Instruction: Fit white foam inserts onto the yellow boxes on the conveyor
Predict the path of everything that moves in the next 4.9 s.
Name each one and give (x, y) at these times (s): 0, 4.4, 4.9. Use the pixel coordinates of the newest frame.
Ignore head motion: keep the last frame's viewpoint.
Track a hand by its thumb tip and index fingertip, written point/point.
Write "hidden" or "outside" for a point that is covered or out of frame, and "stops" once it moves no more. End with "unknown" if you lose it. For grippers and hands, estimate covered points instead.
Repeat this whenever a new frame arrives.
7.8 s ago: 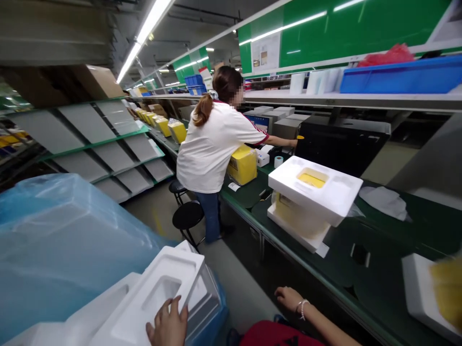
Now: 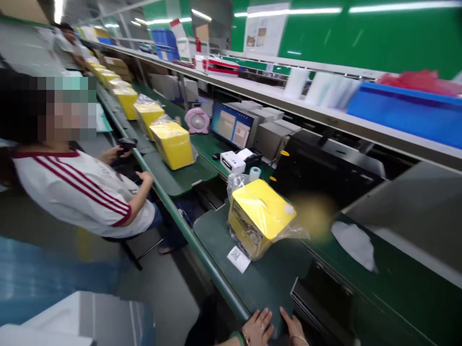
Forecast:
white foam insert: hidden outside (145, 303)

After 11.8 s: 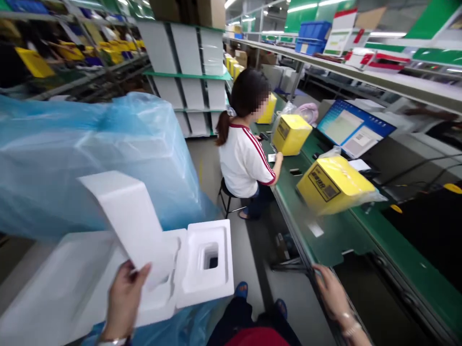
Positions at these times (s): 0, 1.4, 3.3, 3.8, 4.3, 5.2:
white foam insert: (130, 221) (361, 169) (354, 173) stops
white foam insert: (207, 259) (207, 259) (208, 258) (240, 248) (280, 235) (311, 239)
left hand: (150, 263)/(144, 259) (240, 267)/(235, 264) (235, 283)/(232, 277) unknown
right hand: (321, 278)/(315, 272) (339, 174)/(347, 165) unknown

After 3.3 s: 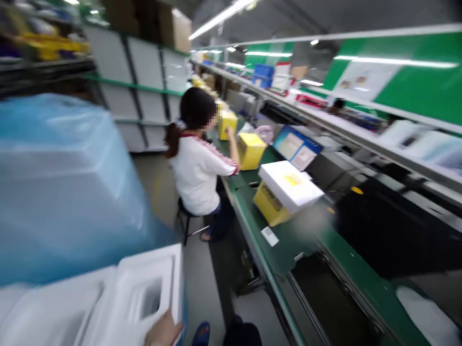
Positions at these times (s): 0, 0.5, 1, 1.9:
white foam insert: (147, 296) (186, 273) (228, 248) (260, 249)

